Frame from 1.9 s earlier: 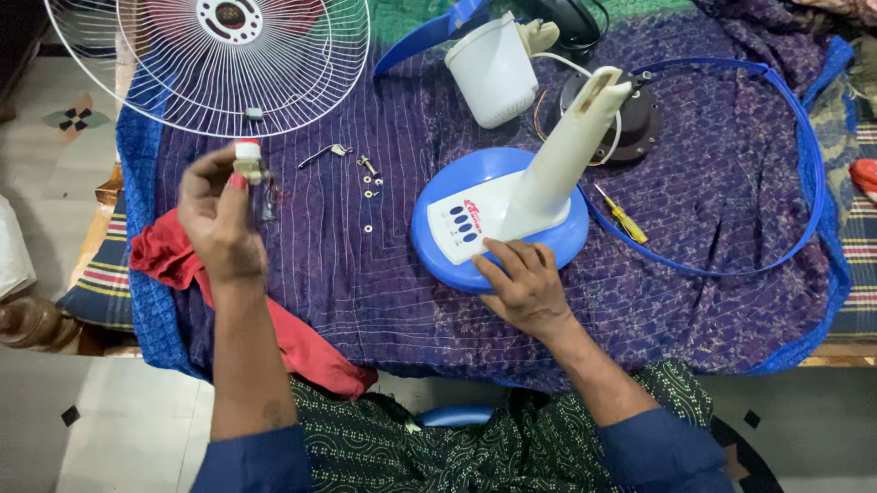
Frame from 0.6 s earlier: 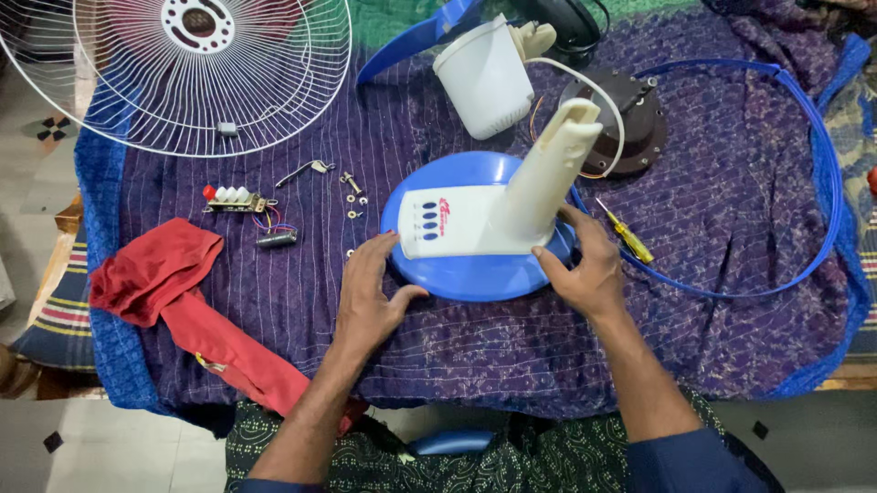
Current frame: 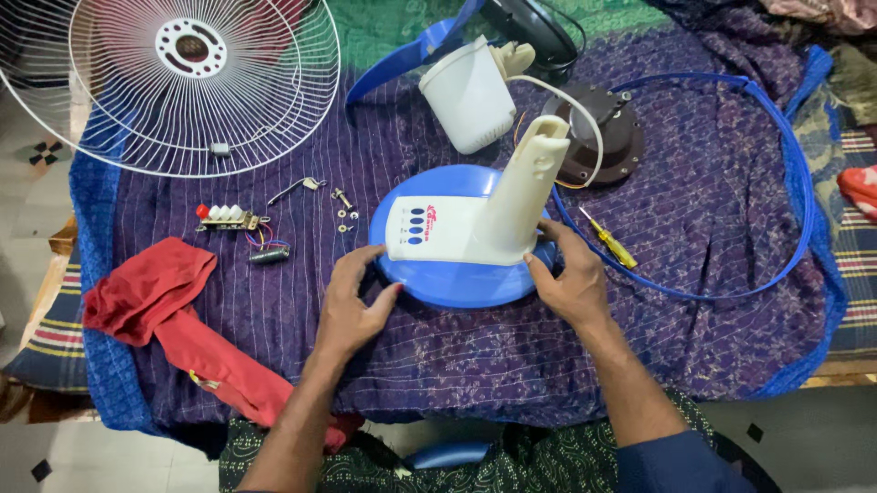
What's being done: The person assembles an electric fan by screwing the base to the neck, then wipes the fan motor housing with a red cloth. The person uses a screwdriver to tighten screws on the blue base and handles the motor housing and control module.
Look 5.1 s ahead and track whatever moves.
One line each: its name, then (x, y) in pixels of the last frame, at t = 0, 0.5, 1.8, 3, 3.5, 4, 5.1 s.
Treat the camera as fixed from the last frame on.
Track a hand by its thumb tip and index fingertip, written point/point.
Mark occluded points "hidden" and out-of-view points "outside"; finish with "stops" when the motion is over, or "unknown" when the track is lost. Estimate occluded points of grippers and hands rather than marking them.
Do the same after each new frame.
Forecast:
blue fan base with white neck: (469, 230) (468, 232) (475, 226) (708, 172) (683, 178) (672, 178) (665, 201)
white motor housing with blue blades: (467, 96) (467, 96) (465, 90) (390, 212) (411, 233) (394, 239) (394, 239)
red cloth: (181, 325) (181, 325) (181, 325) (181, 325) (181, 325) (181, 325) (351, 363)
left hand: (397, 287)/(380, 248) (433, 140)/(425, 121) (475, 66)/(412, 58) (407, 207)/(377, 135) (431, 238)/(408, 163) (330, 239)/(297, 198) (345, 401)/(330, 368)
right hand: (530, 254)/(543, 220) (542, 241)/(550, 214) (477, 246)/(510, 194) (694, 207)/(780, 202) (681, 190)/(756, 198) (682, 199)/(741, 186) (402, 458)/(386, 407)

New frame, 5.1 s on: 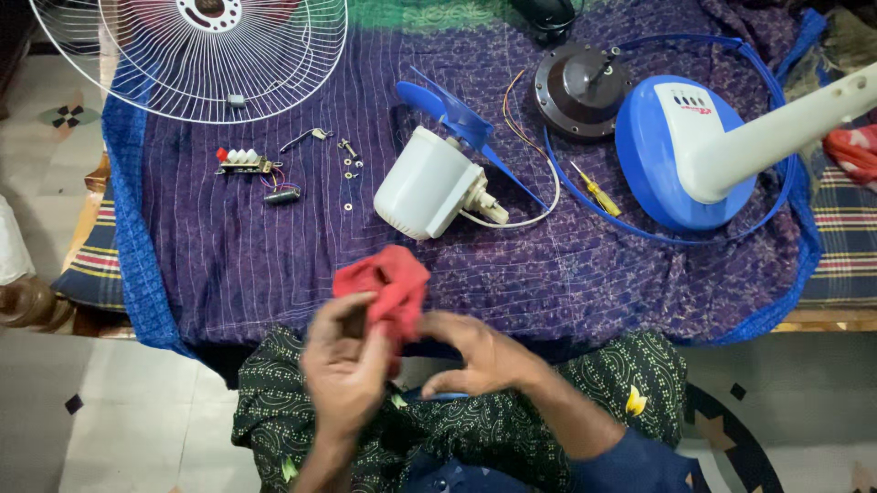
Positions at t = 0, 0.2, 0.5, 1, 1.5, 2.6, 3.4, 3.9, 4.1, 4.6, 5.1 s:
white motor housing with blue blades: (426, 183) (426, 183) (426, 183) (426, 186) (435, 184) (444, 184) (442, 184) (440, 184) (441, 183) (439, 182) (434, 180)
red cloth: (388, 294) (421, 326) (471, 314) (467, 235) (449, 240) (452, 269) (490, 250) (486, 258) (487, 250) (495, 239) (497, 263)
left hand: (381, 328)/(368, 297) (416, 322)/(411, 285) (432, 295)/(439, 257) (425, 243)/(383, 178) (418, 226)/(387, 175) (439, 236)/(397, 176) (438, 238)/(397, 178) (439, 238)/(396, 181) (439, 238)/(396, 179) (440, 237)/(397, 176) (447, 247)/(393, 164)
right hand: (432, 387)/(417, 340) (461, 346)/(459, 335) (488, 310)/(499, 280) (415, 214)/(422, 156) (416, 274)/(393, 229) (461, 260)/(435, 229) (457, 263)/(450, 208) (466, 243)/(467, 188) (460, 249)/(463, 190) (451, 229)/(456, 177) (536, 231)/(526, 189)

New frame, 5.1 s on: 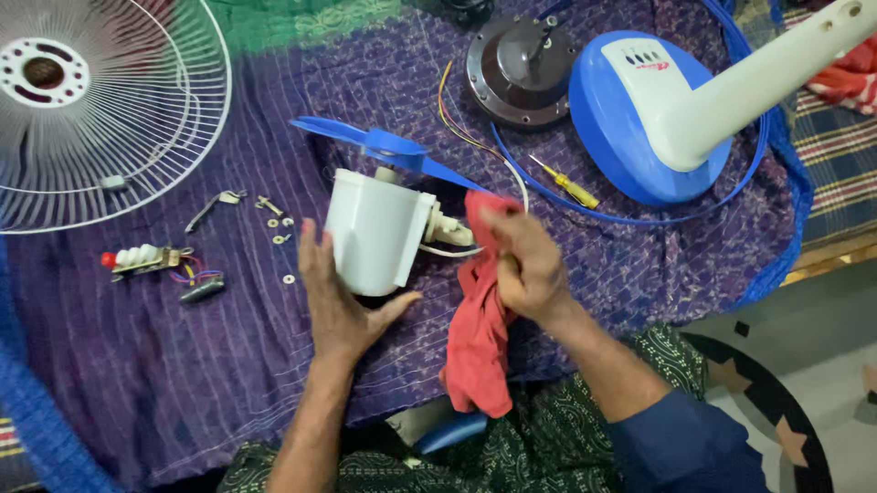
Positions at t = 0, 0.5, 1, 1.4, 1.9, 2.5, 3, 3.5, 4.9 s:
white motor housing with blue blades: (377, 230) (361, 230) (363, 238) (376, 242) (377, 241) (382, 244) (380, 243) (380, 240) (393, 241)
red cloth: (480, 308) (491, 293) (478, 330) (479, 327) (478, 309) (490, 308) (477, 318) (476, 351) (471, 334)
left hand: (415, 295)/(322, 233) (377, 278)/(303, 227) (314, 271)/(325, 235) (332, 275)/(340, 242) (356, 280)/(341, 243) (378, 285)/(341, 243) (357, 278)/(342, 241) (343, 276)/(346, 244) (367, 269)/(359, 227)
right hand: (508, 249)/(484, 211) (501, 252)/(495, 200) (461, 317)/(437, 300) (480, 276)/(462, 263) (454, 242)/(467, 211) (481, 208)/(479, 212) (463, 266)/(470, 226) (440, 290)/(429, 266) (405, 300)/(379, 240)

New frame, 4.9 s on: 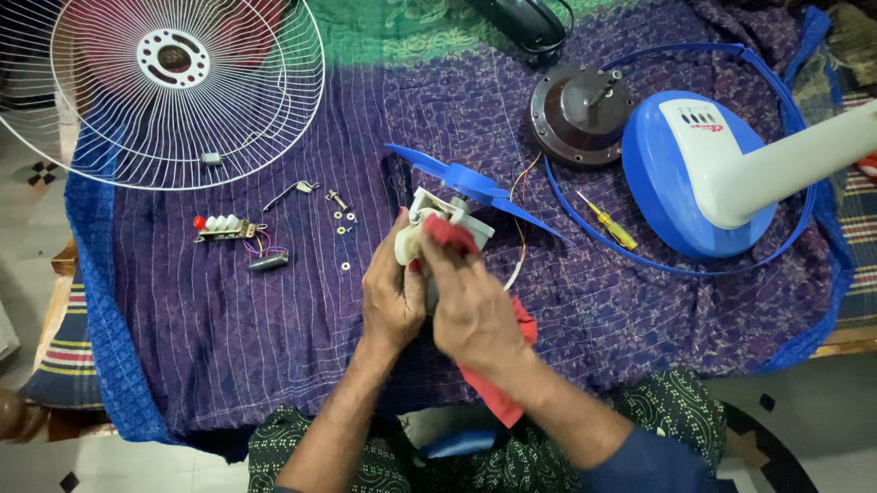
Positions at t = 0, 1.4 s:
red cloth: (496, 329) (455, 342)
right hand: (443, 291)/(432, 232) (412, 298)/(378, 234)

